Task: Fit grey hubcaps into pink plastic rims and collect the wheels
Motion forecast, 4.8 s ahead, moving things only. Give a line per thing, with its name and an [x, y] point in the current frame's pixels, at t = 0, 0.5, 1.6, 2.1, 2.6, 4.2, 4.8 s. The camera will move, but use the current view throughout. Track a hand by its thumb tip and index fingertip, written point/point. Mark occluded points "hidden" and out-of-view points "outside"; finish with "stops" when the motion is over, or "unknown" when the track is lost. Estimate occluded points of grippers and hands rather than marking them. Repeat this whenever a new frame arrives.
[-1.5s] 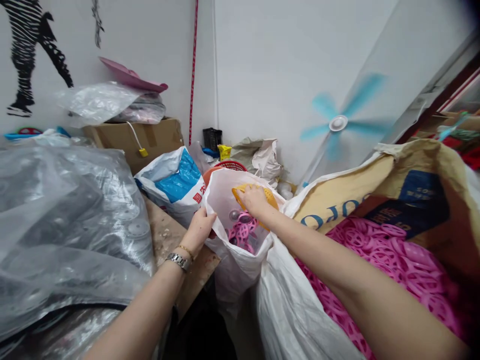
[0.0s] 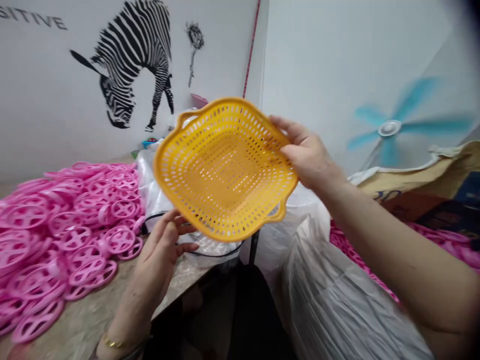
yellow perforated basket: [227, 170] [68, 354] hidden hidden outside stops
pink plastic rim: hidden hidden [120, 255] [123, 248] [151, 267] [167, 280] [170, 277]
left hand: [179, 212]/[184, 207] outside/[15, 313] unknown
right hand: [280, 149]/[264, 118] [178, 259]/[154, 245] [131, 263]/[124, 250] [119, 257]/[120, 236] [150, 282]/[140, 254] unknown

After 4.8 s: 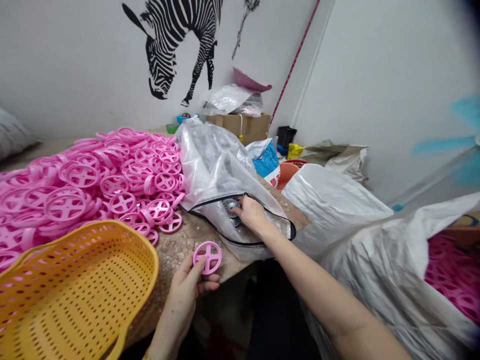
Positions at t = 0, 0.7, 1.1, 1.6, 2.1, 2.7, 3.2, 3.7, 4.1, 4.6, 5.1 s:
pink plastic rim: [207, 258] [211, 251] [213, 250] [218, 254] [222, 258] [213, 265] [163, 294] [78, 344] stops
grey hubcap: [235, 208] [240, 221] [224, 247] [219, 257] [222, 262] [214, 269] [165, 296] [78, 343] stops
pink plastic rim: [170, 222] [170, 222] [170, 222] [170, 222] [170, 222] [170, 222] [170, 222] [171, 221] [188, 231] [204, 247] [218, 257]
grey hubcap: hidden hidden hidden [253, 236] [253, 236] [253, 236] [254, 232] [251, 233] [249, 229] [236, 245] [230, 250]
left hand: [211, 258]/[208, 254] [213, 252]/[213, 248] [217, 251]/[215, 242] [219, 257]/[220, 247] [220, 265]/[222, 253] [215, 274]/[209, 257] unknown
right hand: [233, 209]/[236, 201] [243, 218]/[248, 225] [225, 240]/[231, 244] [221, 251]/[221, 248] [225, 255]/[222, 259] [210, 266]/[206, 266] [253, 234]/[259, 228] [250, 237]/[252, 224] [252, 229]/[255, 231] [237, 240]/[239, 246] [231, 243]/[235, 247]

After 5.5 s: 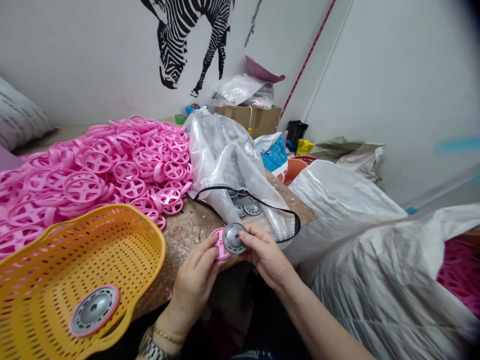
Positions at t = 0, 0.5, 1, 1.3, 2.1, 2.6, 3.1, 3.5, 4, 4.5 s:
pink plastic rim: [221, 244] [229, 251] [227, 249] [229, 250] [112, 243] [133, 273] stops
grey hubcap: [235, 238] [230, 246] [228, 254] [229, 254] [106, 247] [133, 272] stops
pink plastic rim: hidden hidden hidden hidden hidden hidden [178, 206] [192, 211] [196, 212] [203, 215]
grey hubcap: hidden hidden hidden hidden hidden [240, 201] [241, 202] [244, 207] [247, 204] [253, 208]
left hand: [218, 258]/[224, 251] [223, 247]/[225, 247] [224, 251]/[228, 250] [226, 249]/[230, 245] [119, 259]/[139, 243] [203, 221]/[199, 209] [191, 212]/[190, 204] [199, 220]/[198, 211] [200, 218]/[194, 211] [205, 221]/[206, 224]
right hand: [239, 233]/[239, 240] [232, 242]/[232, 237] [230, 251]/[228, 251] [231, 246]/[231, 249] [245, 208]/[238, 211] [236, 208]/[239, 206] [241, 209]/[241, 207] [247, 207]/[247, 210] [252, 205]/[253, 210] [258, 204]/[259, 209]

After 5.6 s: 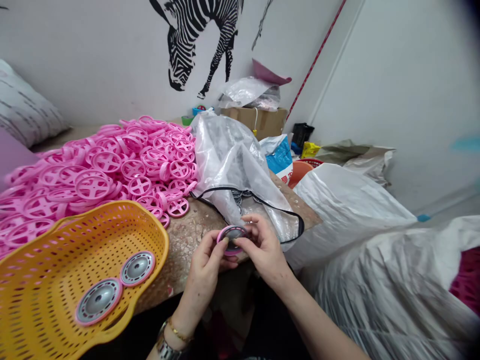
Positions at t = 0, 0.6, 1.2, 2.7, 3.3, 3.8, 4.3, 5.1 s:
pink plastic rim: [232, 241] [236, 242] [232, 241] [107, 297] stops
grey hubcap: [235, 238] [236, 247] [233, 244] [107, 298] stops
pink plastic rim: [178, 207] [178, 207] [178, 207] [201, 223] [208, 228] [228, 243] [235, 246] [235, 248]
grey hubcap: [256, 223] [256, 223] [256, 223] [256, 223] [258, 221] [233, 239] [235, 245] [235, 252]
left hand: [230, 240]/[229, 237] [232, 245]/[237, 245] [234, 249]/[232, 238] [207, 234]/[207, 228] [217, 229]/[207, 215] [219, 228]/[235, 230] [229, 236]/[238, 235] [236, 249]/[240, 242]
right hand: [236, 239]/[239, 223] [240, 243]/[235, 245] [233, 244]/[231, 241] [254, 226]/[255, 214] [262, 219]/[261, 221] [238, 234]/[241, 236] [237, 244]/[234, 234] [238, 245]/[237, 248]

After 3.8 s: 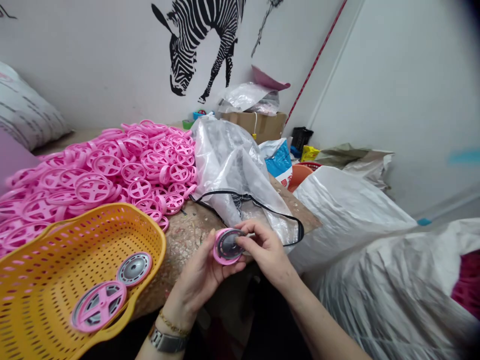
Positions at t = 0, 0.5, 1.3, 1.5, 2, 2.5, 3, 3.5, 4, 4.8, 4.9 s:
pink plastic rim: [227, 247] [234, 250] [234, 252] [235, 247] [169, 239] [68, 313] stops
grey hubcap: [232, 243] [234, 249] [234, 256] [236, 250] [166, 242] [61, 310] stops
pink plastic rim: hidden hidden hidden hidden hidden hidden hidden [159, 219] [186, 234] [188, 254] [188, 254]
pink plastic rim: hidden hidden hidden hidden hidden hidden hidden hidden [202, 207] [215, 234] [215, 234]
left hand: [218, 231]/[234, 233] [228, 240]/[237, 238] [235, 253]/[239, 246] [238, 258]/[236, 237] [184, 246]/[180, 238] [193, 238]/[194, 235] [202, 253]/[205, 250] [198, 256]/[202, 251] [197, 257]/[199, 251] stops
right hand: [237, 238]/[240, 240] [236, 248]/[233, 237] [237, 249]/[236, 252] [236, 249]/[235, 249] [237, 229]/[231, 222] [214, 226]/[206, 224] [150, 216]/[150, 202] [157, 224]/[160, 212] [184, 236]/[180, 223] [210, 216]/[208, 219] [209, 215]/[208, 220]

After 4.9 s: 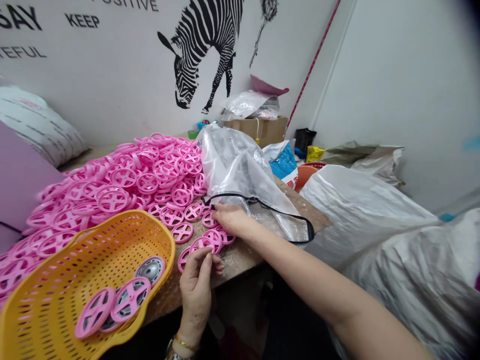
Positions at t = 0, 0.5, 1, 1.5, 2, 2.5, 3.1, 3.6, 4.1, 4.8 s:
pink plastic rim: [211, 218] [208, 223] [223, 256] [229, 262] [233, 255] [247, 256] [254, 265] [251, 267] [244, 267] [117, 261]
grey hubcap: hidden hidden [254, 204] [251, 205] [261, 217] [248, 255] [254, 270] [252, 272] [244, 270] [114, 261]
left hand: [211, 257]/[210, 251] [204, 247]/[210, 242] [227, 254]/[221, 255] [232, 259]/[226, 258] [237, 254]/[231, 253] [250, 258]/[245, 247] [252, 266]/[257, 267] [257, 274]/[253, 256] [251, 276]/[241, 249] [204, 257]/[204, 250]
right hand: [219, 218]/[218, 223] [214, 232]/[217, 233] [254, 220]/[250, 219] [247, 217]/[244, 214] [266, 220]/[262, 220] [254, 254]/[246, 243] [257, 265]/[253, 269] [251, 265]/[250, 266] [243, 257]/[242, 262] [214, 247]/[214, 244]

